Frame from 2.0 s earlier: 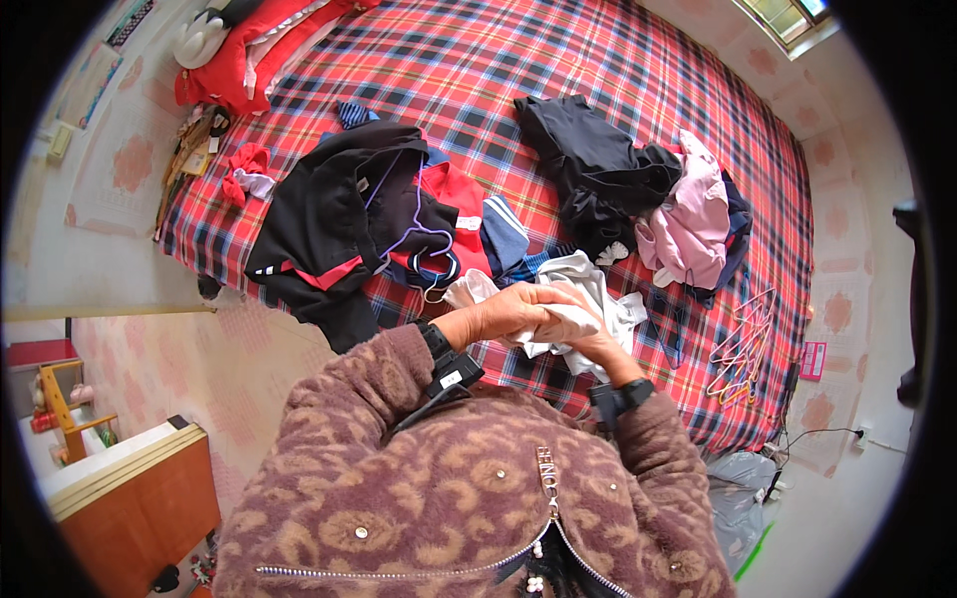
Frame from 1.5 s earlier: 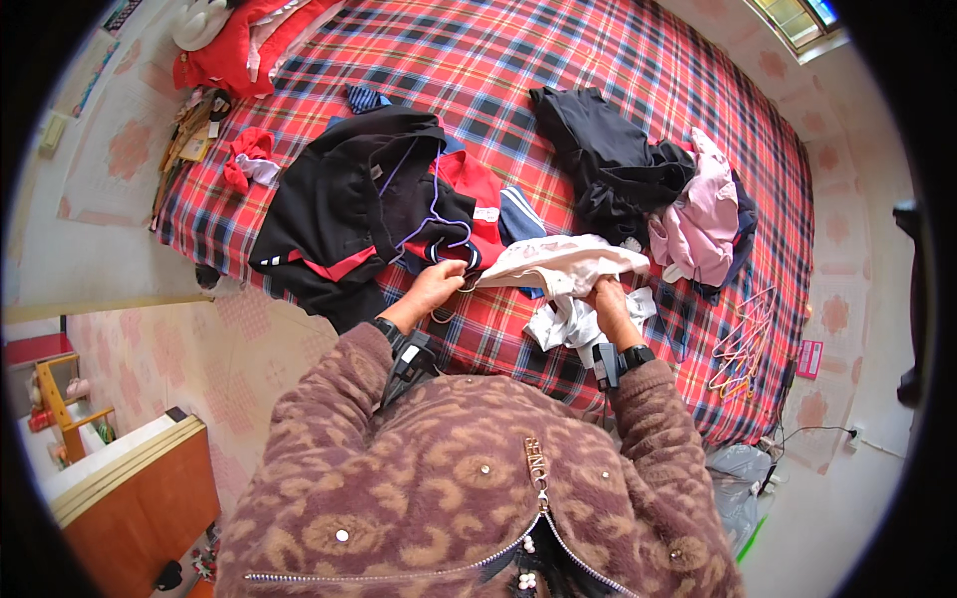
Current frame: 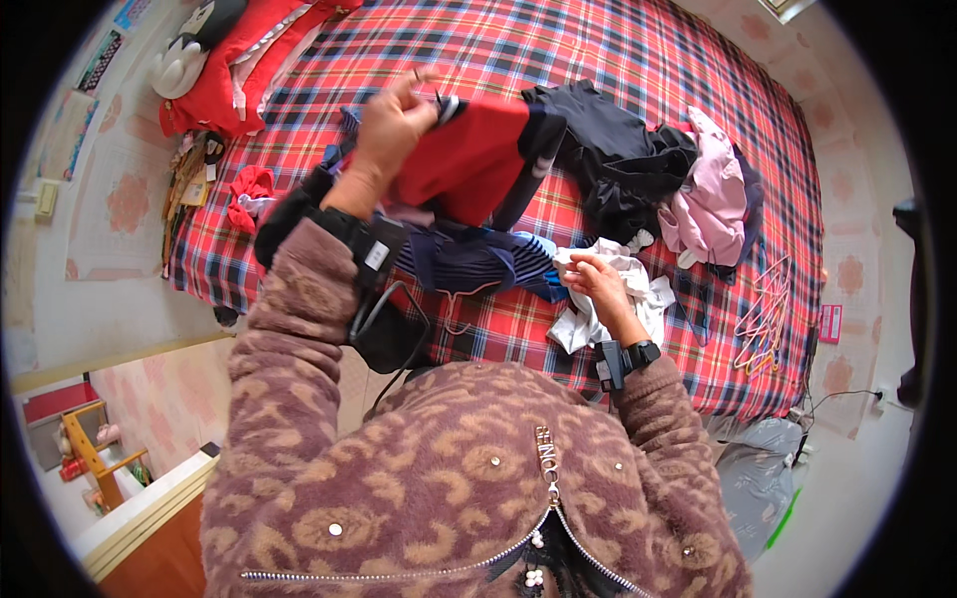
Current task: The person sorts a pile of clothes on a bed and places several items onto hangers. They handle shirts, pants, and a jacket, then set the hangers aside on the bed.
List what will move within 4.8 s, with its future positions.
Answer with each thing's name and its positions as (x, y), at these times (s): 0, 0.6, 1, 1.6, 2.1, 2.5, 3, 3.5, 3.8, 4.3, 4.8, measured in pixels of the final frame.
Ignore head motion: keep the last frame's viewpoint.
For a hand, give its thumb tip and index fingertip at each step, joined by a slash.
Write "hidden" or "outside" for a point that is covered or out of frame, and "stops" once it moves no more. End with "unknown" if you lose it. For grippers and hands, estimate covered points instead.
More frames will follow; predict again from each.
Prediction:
red and navy track jacket: (471, 157) (559, 210) (575, 227) (601, 251) (597, 258) (586, 258) (583, 256) (570, 250) (556, 267) (537, 267) (535, 284)
blue hanger: (422, 90) hidden hidden (509, 271) hidden hidden hidden (497, 298) (498, 267) (464, 254) (415, 240)
left hand: (437, 118)/(441, 91) (518, 236)/(538, 209) (526, 307)/(539, 274) (516, 294)/(529, 283) (510, 335)/(516, 326) (504, 354)/(510, 344) (502, 350)/(510, 342) (506, 323)/(518, 311) (490, 281)/(498, 266) (455, 263)/(461, 252) (431, 252)/(428, 232)
right hand: (581, 262)/(572, 256) (596, 279)/(587, 272) (595, 286)/(588, 279) (564, 308)/(573, 302) (548, 316)/(535, 297) (521, 335)/(505, 337) (529, 335)/(509, 333) (573, 309)/(575, 294) (590, 285)/(602, 274) (575, 294)/(591, 284) (552, 299)/(547, 276)

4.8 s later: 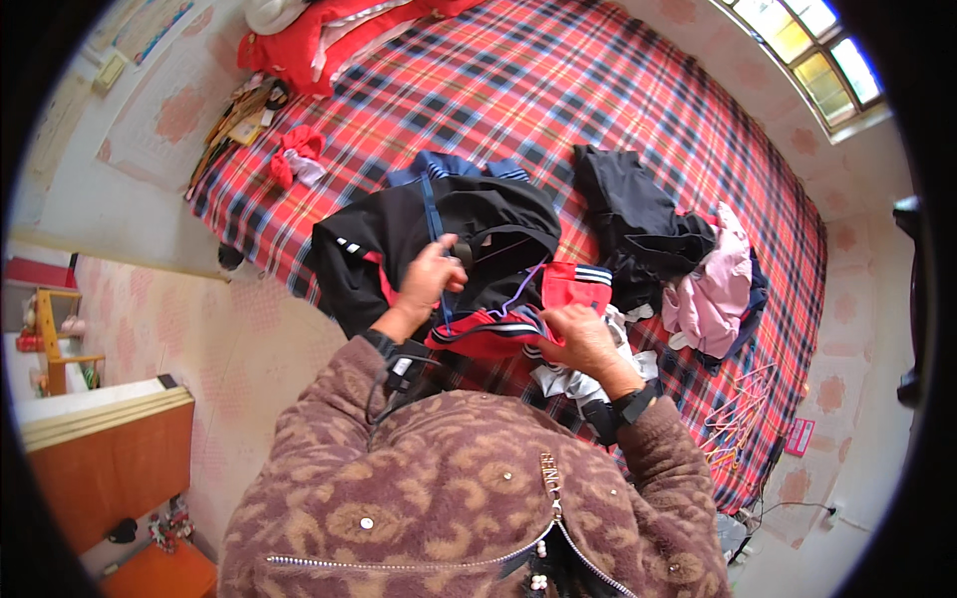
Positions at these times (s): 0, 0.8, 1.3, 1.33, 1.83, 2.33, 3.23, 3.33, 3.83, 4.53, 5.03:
red and navy track jacket: (538, 317) (569, 334) (569, 334) (569, 334) (559, 329) (561, 323) (597, 229) (554, 243) (563, 254) stops
black jacket with red trim: (419, 239) (419, 239) (419, 239) (419, 239) (419, 239) (433, 237) (422, 117) (446, 186) (461, 218) stops
blue hanger: (438, 247) (516, 370) (689, 384) (676, 391) stops
purple hanger: (520, 292) (520, 292) (520, 292) (520, 292) (520, 292) (508, 283) outside (369, 70) (466, 295) (427, 301) (300, 257)
left hand: (453, 261)/(454, 242) (529, 351)/(530, 365) (480, 309)/(480, 293) (479, 312)/(478, 294) (468, 327)/(477, 302) (464, 291)/(470, 285) (289, 21)/(313, 7) (388, 130)/(407, 126) (434, 308)/(444, 303) (407, 311)/(415, 294) (288, 189)/(330, 169)
right hand: (549, 335)/(551, 313) (574, 396)/(573, 395) (695, 429)/(695, 428) (694, 432)/(696, 433) (538, 367)/(556, 354) (605, 321)/(603, 318) (592, 224)/(590, 217) (548, 273)/(546, 265) (519, 296)/(546, 268) (536, 278)/(534, 266) (539, 280)/(537, 267)

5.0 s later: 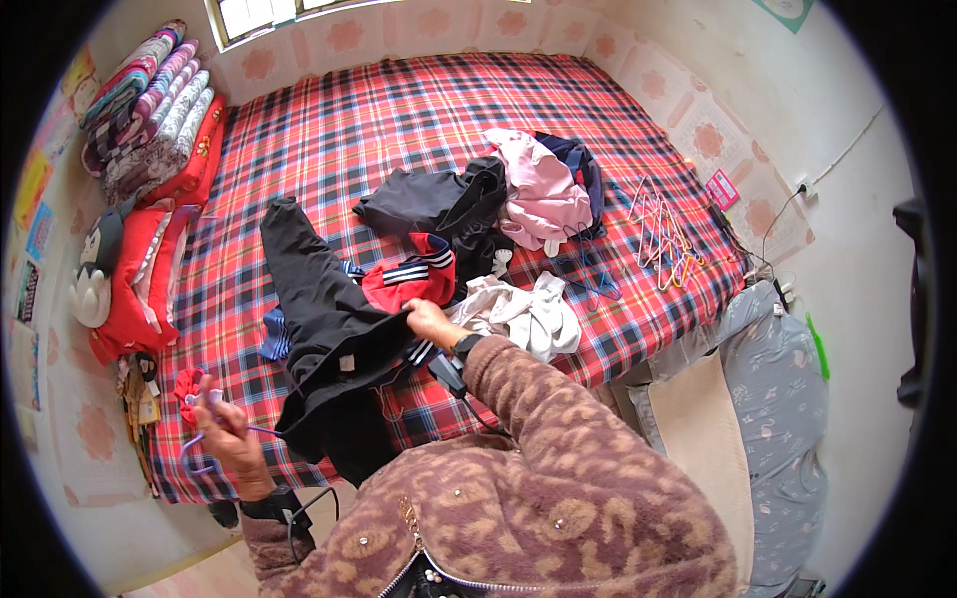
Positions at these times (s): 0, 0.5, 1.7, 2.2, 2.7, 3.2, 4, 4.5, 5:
black jacket with red trim: (329, 336) (334, 336) (344, 344) (340, 347) (306, 375) (205, 347) (244, 373) stops
purple hanger: (224, 434) (334, 397) (636, 298) stops
blue striped shirt: (275, 335) (275, 335) (275, 335) (275, 335) (275, 335) (336, 337) (360, 294) (280, 332) (323, 355)
pale pink hangers: (386, 396) (386, 396) (386, 396) (386, 396) (386, 396) (392, 397) (348, 222) (326, 332) (385, 422)
small lilac sock: (373, 365) (373, 365) (373, 365) (373, 365) (373, 365) (373, 365) (331, 356) (295, 347) (356, 390)
left hand: (192, 407)/(205, 374) (228, 340)/(243, 319) (350, 423)/(322, 424) (360, 427)/(350, 429) (269, 400)/(261, 385) (195, 336)/(178, 325) (301, 400)/(303, 391) (243, 376)/(239, 366) (342, 428)/(355, 408)
right hand: (409, 317)/(400, 311) (373, 344)/(373, 316) (515, 312)/(510, 305) (391, 381)/(395, 374) (344, 418)/(336, 412) (413, 387)/(400, 379) (355, 240)/(375, 238) (334, 340)/(339, 338) (396, 420)/(401, 418)

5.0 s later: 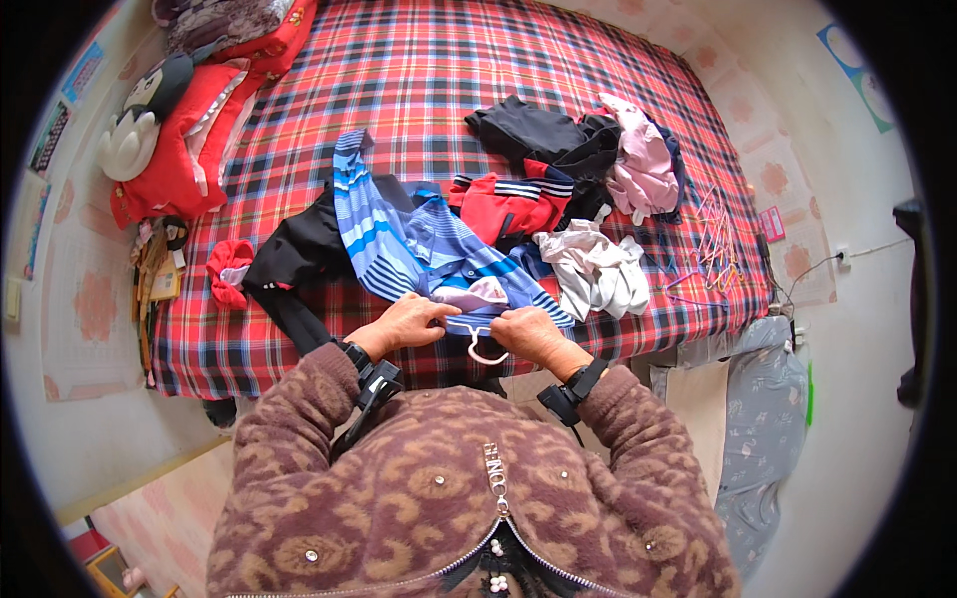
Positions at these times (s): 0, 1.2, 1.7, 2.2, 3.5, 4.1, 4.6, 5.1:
red and navy track jacket: (508, 206) (508, 206) (508, 206) (508, 206) (508, 206) (508, 206) (493, 215) (425, 247)
blue striped shirt: (426, 251) (413, 250) (345, 169) (323, 250) stops
pale pink hangers: (481, 335) (601, 224) (605, 229) (565, 208) (486, 251) (501, 234) (434, 236) (357, 233)
small lilac sock: (473, 295) (560, 245) (517, 273) (491, 274) (258, 259) stops
left hand: (440, 332)/(458, 314) (375, 307)/(385, 294) (136, 141)/(136, 119) (289, 219)/(280, 200) (298, 267)/(290, 249) (485, 308)/(489, 306) (431, 294)/(432, 293) (374, 271)/(364, 262)
right hand: (499, 334)/(504, 334) (608, 253)/(596, 251) (607, 249)/(594, 247) (567, 231)/(554, 233) (496, 273)/(492, 279) (483, 258)/(474, 260) (545, 213)/(559, 216) (456, 303)/(437, 297)

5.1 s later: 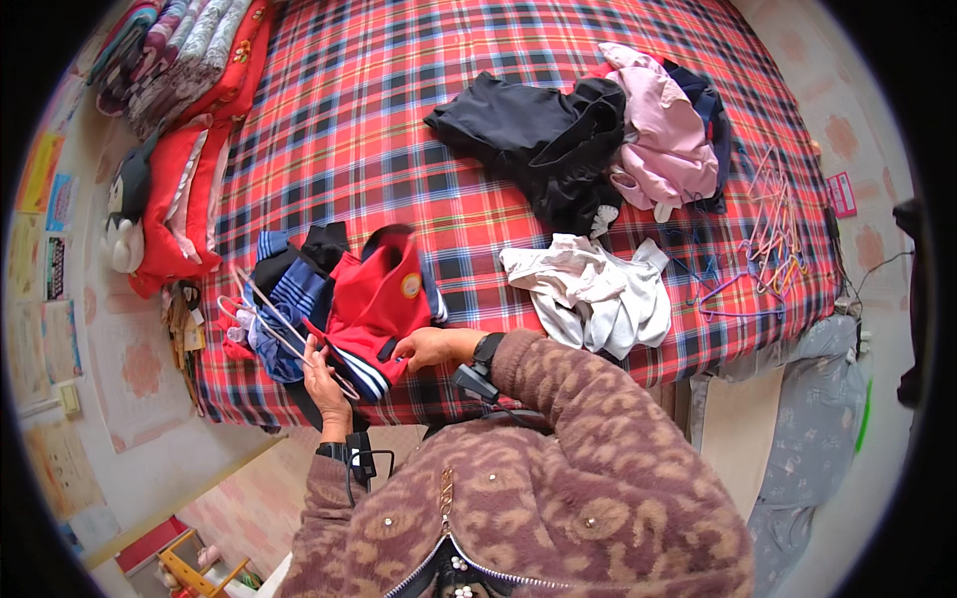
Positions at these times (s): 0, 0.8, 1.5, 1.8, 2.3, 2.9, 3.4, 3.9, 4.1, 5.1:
red and navy track jacket: (377, 303) (378, 344) stops
pale pink hangers: (284, 329) (325, 264) (327, 262) (380, 241) (477, 224) (468, 262) (462, 249) (478, 256) (479, 272) (531, 291)
black pants: (526, 127) (515, 125) (409, 236) stops
pink garment: (659, 135) (659, 135) (659, 135) (659, 135) (659, 135) (639, 124) (578, 212) (570, 211) (575, 177) (579, 162)
purple and navy jacket: (706, 112) (706, 112) (706, 112) (706, 112) (706, 118) (693, 106) (591, 127) (574, 124) (568, 120) (542, 82)
left hand: (314, 353)/(313, 338) (352, 301)/(355, 290) (359, 312)/(358, 295) (410, 310)/(409, 291) (506, 307)/(501, 291) (507, 331)/(498, 320) (508, 333)/(497, 319) (519, 332)/(509, 317) (519, 342)/(510, 328) (539, 357)/(540, 338)
right hand: (413, 361)/(397, 354) (525, 179)/(529, 181) (551, 245)/(553, 238) (615, 242)/(629, 237) (703, 186)/(713, 192) (667, 116)/(662, 122) (529, 220)/(511, 205) (590, 197)/(580, 201) (587, 148)/(570, 148) (636, 333)/(633, 316)

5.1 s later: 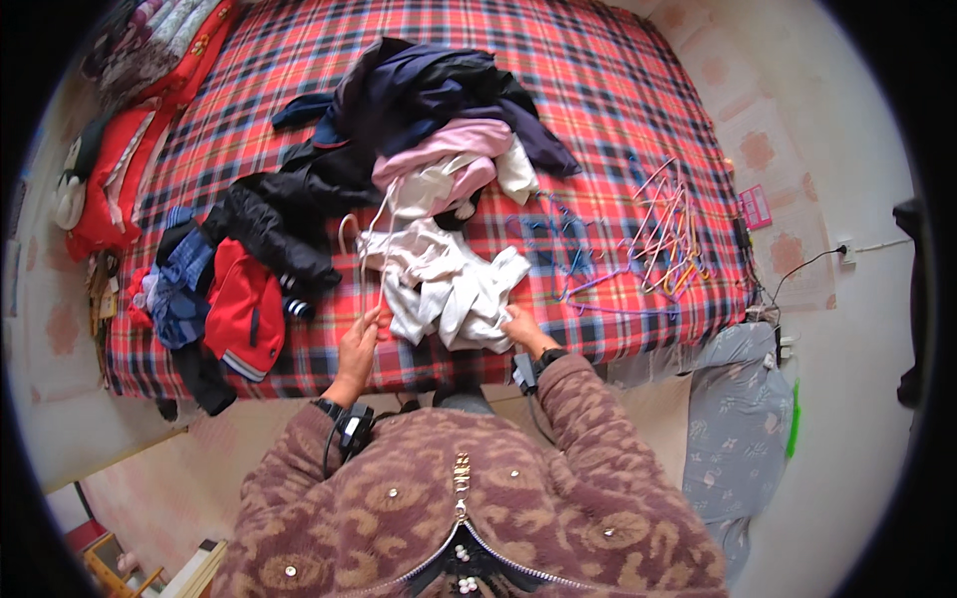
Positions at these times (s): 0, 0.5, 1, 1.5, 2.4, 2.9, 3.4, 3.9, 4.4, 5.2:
purple hanger: (618, 293) (618, 293) (618, 293) (618, 293) (618, 293) (618, 293) (618, 293) (618, 293) (610, 298) (653, 276)
pale pink hangers: (371, 262) (358, 278) (338, 286) (402, 278) (559, 307) (599, 234) (541, 249) (560, 266) (573, 262) (594, 266)
left hand: (375, 326)/(378, 309) (364, 336)/(372, 319) (352, 344)/(361, 327) (388, 346)/(403, 333) (496, 315)/(504, 287) (617, 300)/(613, 285) (564, 294)/(563, 278) (566, 324)/(562, 309) (583, 319)/(577, 306) (603, 302)/(603, 287)
right hand: (499, 326)/(498, 310) (502, 323)/(506, 307) (463, 302)/(460, 285) (425, 319)/(424, 307) (614, 314)/(608, 306) (614, 303)/(613, 296) (612, 298)/(606, 296) (642, 292)/(642, 289) (639, 300)/(636, 301) (663, 291)/(662, 293)

